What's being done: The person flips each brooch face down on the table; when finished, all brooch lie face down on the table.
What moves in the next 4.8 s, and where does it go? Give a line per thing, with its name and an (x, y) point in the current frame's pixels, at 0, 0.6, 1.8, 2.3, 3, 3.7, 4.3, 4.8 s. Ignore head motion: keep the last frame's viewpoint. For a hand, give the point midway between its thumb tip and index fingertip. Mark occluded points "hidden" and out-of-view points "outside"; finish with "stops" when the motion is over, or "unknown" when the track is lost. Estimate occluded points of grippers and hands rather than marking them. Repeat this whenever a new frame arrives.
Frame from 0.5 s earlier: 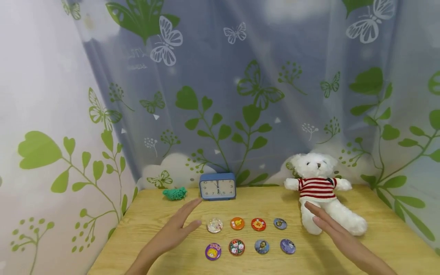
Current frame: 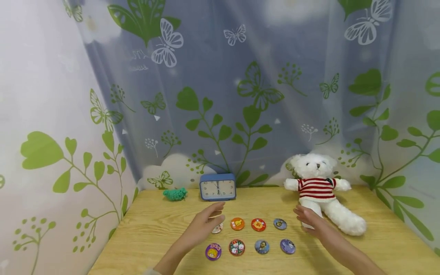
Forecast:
left hand: (225, 205) (249, 208) (273, 212) (276, 214) (278, 214) (278, 216) (276, 211) (275, 211)
right hand: (297, 204) (290, 207) (287, 208) (286, 209) (284, 211) stops

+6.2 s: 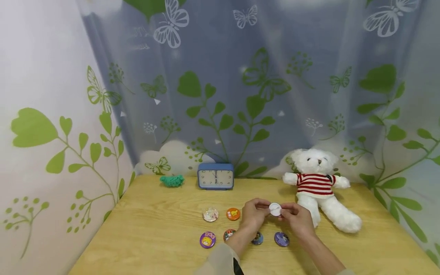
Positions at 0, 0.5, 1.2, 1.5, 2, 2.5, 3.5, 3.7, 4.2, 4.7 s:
left hand: (268, 204) (269, 206) (266, 205) (268, 207) (270, 207) (269, 208) (268, 208) (269, 212) (272, 221) (275, 221)
right hand: (277, 204) (278, 205) (277, 207) (277, 209) (279, 208) (281, 207) (287, 207) (290, 210) (291, 219) (292, 225)

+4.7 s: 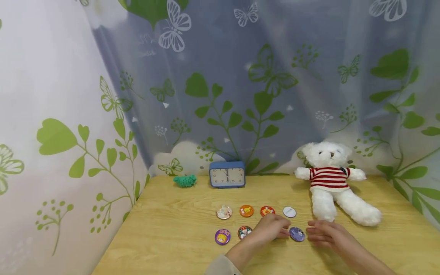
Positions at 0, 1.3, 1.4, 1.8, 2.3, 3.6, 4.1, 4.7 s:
blue-violet cartoon brooch: (297, 234) (299, 234) (300, 233) (301, 233) (303, 231) (304, 228) (302, 230) (301, 231)
left hand: (288, 217) (293, 224) (294, 224) (296, 226) (295, 224) stops

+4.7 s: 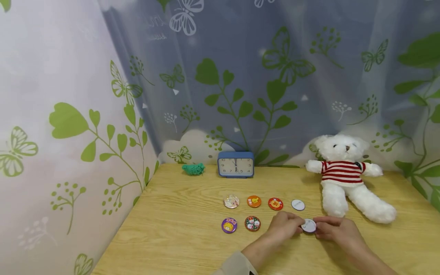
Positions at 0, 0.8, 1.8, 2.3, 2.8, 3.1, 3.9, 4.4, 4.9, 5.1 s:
left hand: (302, 217) (301, 216) (301, 217) (301, 218) (296, 211) (283, 206) (269, 215) (273, 220) stops
right hand: (310, 218) (313, 216) (312, 217) (313, 218) (312, 210) (307, 208) (287, 217) (285, 219) stops

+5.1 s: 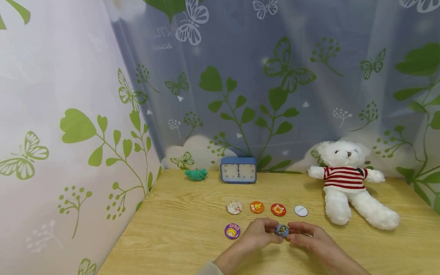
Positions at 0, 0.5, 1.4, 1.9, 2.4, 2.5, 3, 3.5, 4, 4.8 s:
left hand: (279, 228) (283, 229) (281, 225) (280, 221) (276, 218) stops

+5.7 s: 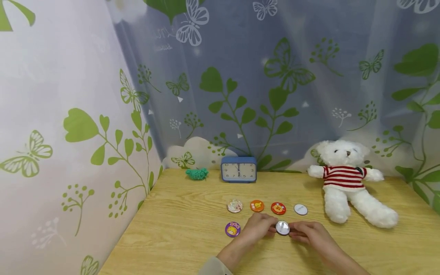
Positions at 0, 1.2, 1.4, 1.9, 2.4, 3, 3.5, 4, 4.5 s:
left hand: (276, 217) (274, 213) (273, 211) (271, 207) (272, 206) (276, 206) stops
right hand: (288, 219) (290, 210) (289, 204) (284, 201) (283, 203) (281, 203) (281, 204) (281, 202) (281, 200)

